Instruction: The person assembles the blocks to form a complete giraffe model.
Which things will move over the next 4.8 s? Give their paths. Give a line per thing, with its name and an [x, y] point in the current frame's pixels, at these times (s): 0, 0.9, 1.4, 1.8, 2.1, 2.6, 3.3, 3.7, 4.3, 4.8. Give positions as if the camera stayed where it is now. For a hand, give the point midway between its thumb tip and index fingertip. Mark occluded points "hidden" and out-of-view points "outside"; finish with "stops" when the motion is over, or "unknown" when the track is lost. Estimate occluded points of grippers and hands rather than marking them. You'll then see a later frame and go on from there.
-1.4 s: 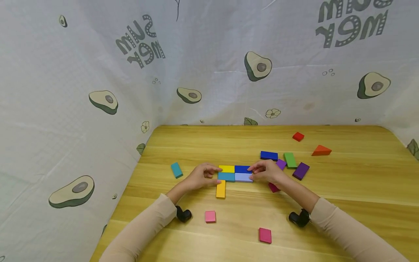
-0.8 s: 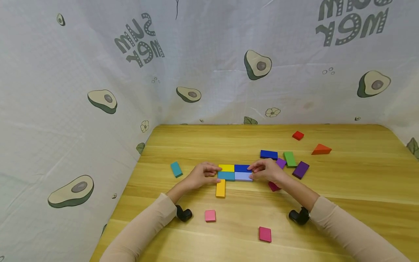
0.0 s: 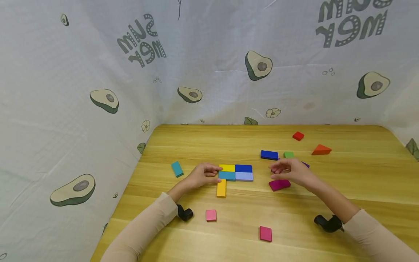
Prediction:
magenta rectangular block: [280, 185] [279, 185] [278, 186] [275, 186] [274, 189] [270, 191] [262, 192] [258, 192] [252, 191] [250, 191]
right hand: [279, 174] [292, 186] [291, 189] [289, 191] [289, 194] [285, 196] [275, 197] [271, 198] [265, 198] [264, 198]

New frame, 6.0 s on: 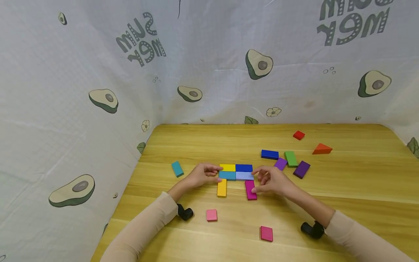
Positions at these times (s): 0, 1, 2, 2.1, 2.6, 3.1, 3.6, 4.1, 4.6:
right hand: [260, 184] [259, 190] [260, 189] [260, 189] [259, 188] [259, 180] [259, 173] stops

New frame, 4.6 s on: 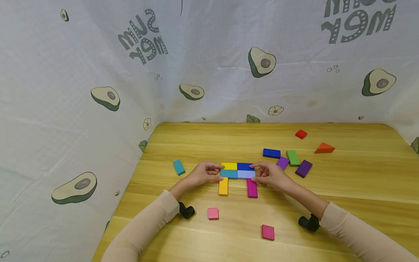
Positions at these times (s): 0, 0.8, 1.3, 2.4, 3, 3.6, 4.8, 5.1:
light pink square block: [213, 213] [213, 213] [213, 213] [216, 210] [219, 203] [221, 200] stops
left hand: [231, 174] [223, 187] [220, 207] [220, 210] [224, 205] [226, 203] stops

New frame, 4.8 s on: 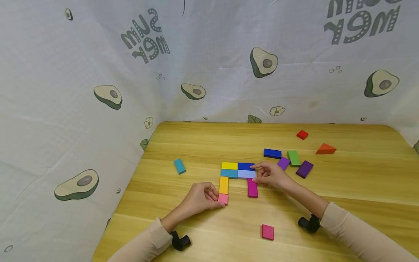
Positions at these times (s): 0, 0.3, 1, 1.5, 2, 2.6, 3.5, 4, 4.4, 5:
dark pink square block: [268, 232] [268, 232] [268, 232] [268, 232] [268, 232] [268, 232] [268, 232] [268, 232] [266, 228] [260, 219]
left hand: [228, 203] [228, 204] [230, 189] [231, 181] [231, 180] stops
right hand: [260, 174] [260, 175] [260, 175] [260, 175] [260, 175] [263, 178] [281, 230] [280, 235] [278, 232] [272, 223]

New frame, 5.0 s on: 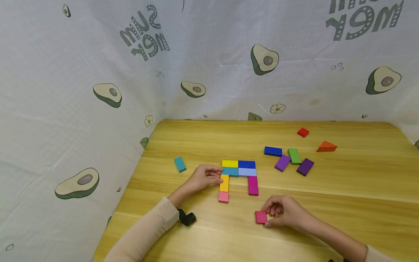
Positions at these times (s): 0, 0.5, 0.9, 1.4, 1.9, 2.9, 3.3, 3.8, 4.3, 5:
dark pink square block: [261, 217] [257, 209] [255, 204] [254, 200] stops
left hand: [230, 176] [231, 176] [231, 177] [231, 176] [231, 176] [231, 176] [231, 176] [231, 177] [219, 167] [191, 161]
right hand: [272, 221] [269, 213] [267, 207] [266, 204] [266, 202] [264, 177] stops

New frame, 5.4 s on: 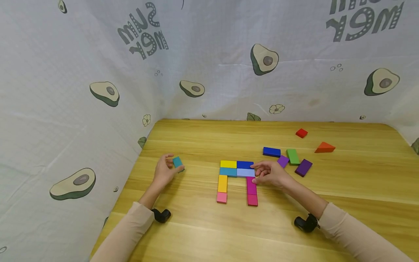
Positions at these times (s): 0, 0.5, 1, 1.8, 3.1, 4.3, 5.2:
teal rectangular block: [178, 163] [178, 164] [181, 163] [191, 164] [204, 168] [212, 169] [212, 168]
left hand: [185, 162] [184, 164] [189, 163] [197, 166] [211, 171] [219, 171] [221, 169]

